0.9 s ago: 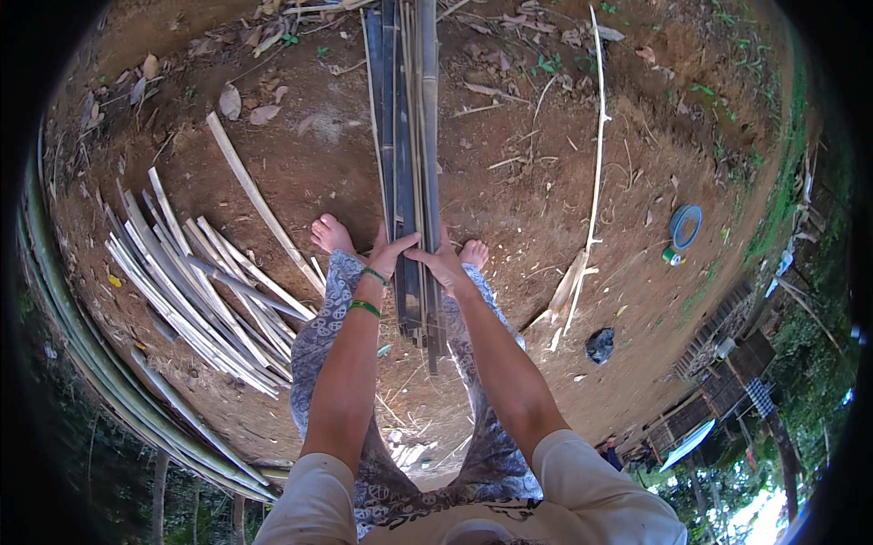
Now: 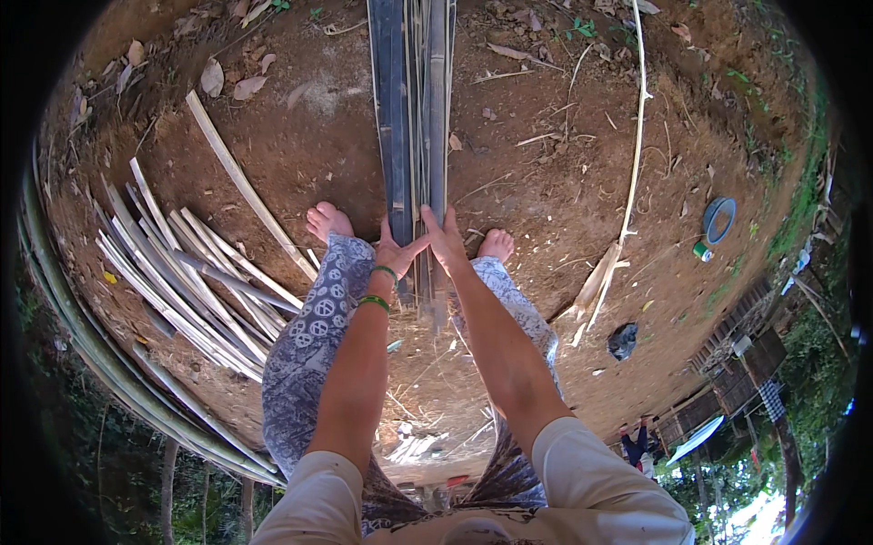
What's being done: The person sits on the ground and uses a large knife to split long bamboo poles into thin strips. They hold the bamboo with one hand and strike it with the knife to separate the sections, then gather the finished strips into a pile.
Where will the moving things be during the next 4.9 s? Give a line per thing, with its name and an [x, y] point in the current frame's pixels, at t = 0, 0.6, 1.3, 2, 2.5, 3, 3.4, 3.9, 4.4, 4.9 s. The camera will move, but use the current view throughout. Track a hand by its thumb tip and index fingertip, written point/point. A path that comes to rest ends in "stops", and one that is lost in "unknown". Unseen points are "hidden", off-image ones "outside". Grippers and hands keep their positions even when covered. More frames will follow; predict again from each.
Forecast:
bundle of dark bamboo strips: [412, 143] [420, 160] [435, 236] [428, 243] stops
long wide bamboo slat: [245, 188] [245, 188] [245, 188] [245, 188] [305, 249] [370, 269] [400, 249] [409, 223] [408, 256] [408, 256]
dark gray bamboo slat: [235, 283] [235, 283] [235, 283] [235, 283] [235, 283] [235, 283] [235, 283] [277, 306] [274, 299] [282, 336]
short wide brown bamboo slat: [252, 270] [252, 270] [252, 270] [252, 270] [252, 270] [252, 270] [252, 270] [252, 270] [269, 264] [322, 303]
left hand: [429, 237]/[394, 209] [435, 279]/[406, 245] [450, 327]/[419, 296] [421, 297]/[383, 285] [338, 321]/[350, 302] [383, 353]/[399, 334] [408, 324]/[408, 323] [353, 319]/[339, 322] [329, 298]/[309, 296] [363, 341]/[357, 327]
right hand: [424, 207]/[442, 200] [424, 257]/[445, 240] [445, 308]/[453, 293] [433, 299]/[455, 271] [442, 306]/[475, 275] [371, 329]/[368, 317] [396, 301]/[395, 288] [415, 269]/[415, 254] [383, 312]/[381, 302] [350, 336]/[347, 324]

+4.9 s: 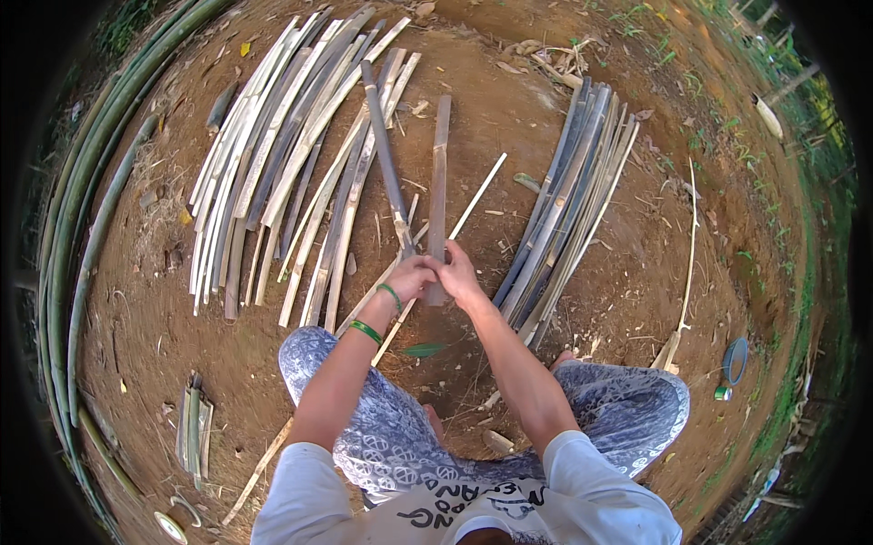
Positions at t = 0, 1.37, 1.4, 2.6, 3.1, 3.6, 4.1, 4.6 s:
dark gray bamboo slat: [387, 163] [592, 187] [586, 183] hidden hidden hidden hidden hidden
short wide brown bamboo slat: [439, 198] [404, 171] [399, 171] [386, 166] [338, 154] [249, 148] [400, 153] [467, 209]
thin pale bamboo stick: [452, 238] [452, 238] [452, 238] [439, 263] [407, 278] [415, 260] stops
narrow gray-brown bamboo strip: hidden hidden hidden hidden hidden [394, 178] [598, 199] [588, 221]
left hand: [433, 277]/[434, 263] [407, 235]/[390, 243] [404, 235]/[387, 243] [386, 234]/[365, 237] [342, 230]/[329, 239] [285, 222]/[289, 235] [394, 217]/[379, 223] [454, 283]/[439, 271]
right hand: [428, 255]/[430, 247] [555, 255]/[565, 257] [552, 255]/[560, 255] [421, 283]/[429, 274] [367, 271]/[374, 265] [384, 257]/[398, 246] [554, 270]/[577, 257] [566, 268]/[584, 256]

